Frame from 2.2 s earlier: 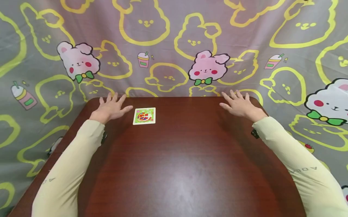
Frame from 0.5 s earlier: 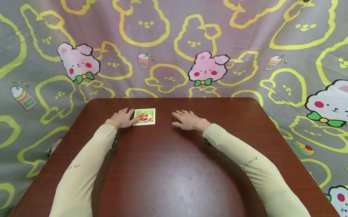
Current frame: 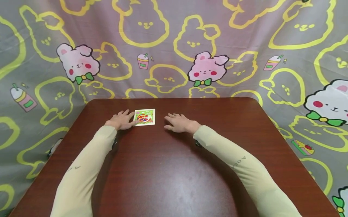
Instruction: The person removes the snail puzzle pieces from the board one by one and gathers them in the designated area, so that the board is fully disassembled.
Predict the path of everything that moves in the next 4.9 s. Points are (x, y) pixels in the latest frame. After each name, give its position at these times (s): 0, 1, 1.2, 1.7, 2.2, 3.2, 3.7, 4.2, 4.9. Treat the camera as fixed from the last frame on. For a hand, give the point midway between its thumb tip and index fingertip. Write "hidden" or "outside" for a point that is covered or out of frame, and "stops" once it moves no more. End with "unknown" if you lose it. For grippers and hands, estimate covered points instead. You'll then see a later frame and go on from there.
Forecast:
snail puzzle board: (145, 118) (154, 122) (156, 123) (158, 124) (164, 127) (182, 133) (185, 133) stops
left hand: (135, 116) (146, 120) (148, 121) (151, 124) (157, 127) (175, 134) stops

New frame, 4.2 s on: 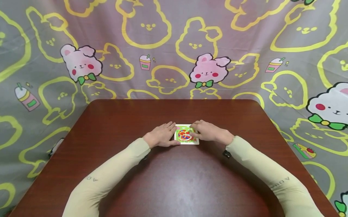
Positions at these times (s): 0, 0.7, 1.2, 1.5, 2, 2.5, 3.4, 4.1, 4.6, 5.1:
right hand: (190, 132) (185, 128) (182, 128) (179, 129) (179, 129) (179, 130) (179, 131) (179, 130) stops

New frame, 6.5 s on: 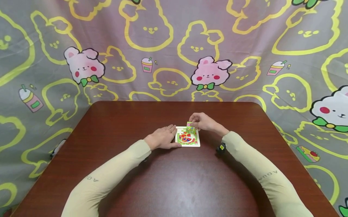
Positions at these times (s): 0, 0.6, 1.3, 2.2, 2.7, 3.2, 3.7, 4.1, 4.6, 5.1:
pink and green puzzle piece: (190, 125) (202, 124) (210, 129) (212, 131) stops
right hand: (188, 124) (201, 123) (210, 128) (211, 130) (205, 124) (195, 127) (190, 130) (190, 131) (187, 132) (187, 132)

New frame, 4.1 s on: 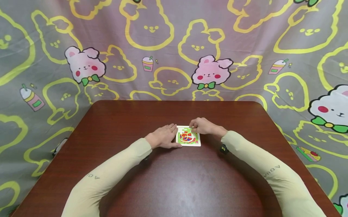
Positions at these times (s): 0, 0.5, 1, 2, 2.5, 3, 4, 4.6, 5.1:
green, white and red puzzle piece: (187, 130) (187, 130) (187, 130) (186, 129) (186, 129) (187, 129) (192, 127) (201, 125) (209, 125)
right hand: (191, 130) (188, 131) (188, 131) (188, 129) (188, 129) (188, 133) (192, 127) (201, 126) (210, 125)

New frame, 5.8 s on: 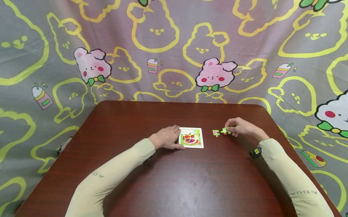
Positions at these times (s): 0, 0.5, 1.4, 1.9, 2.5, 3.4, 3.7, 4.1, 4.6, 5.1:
right hand: (226, 130) (228, 132) (227, 132) (220, 129) (208, 127) (198, 132) stops

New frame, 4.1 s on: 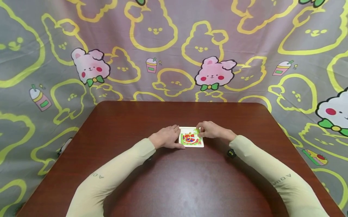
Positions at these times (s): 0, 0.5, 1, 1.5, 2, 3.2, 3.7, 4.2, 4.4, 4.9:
green and white corner puzzle piece: (197, 131) (196, 130) (196, 130) (196, 131) (201, 129) (223, 128) (232, 129) (236, 132) stops
right hand: (197, 133) (197, 132) (197, 131) (196, 128) (202, 126) (224, 126) (232, 127) (237, 129) stops

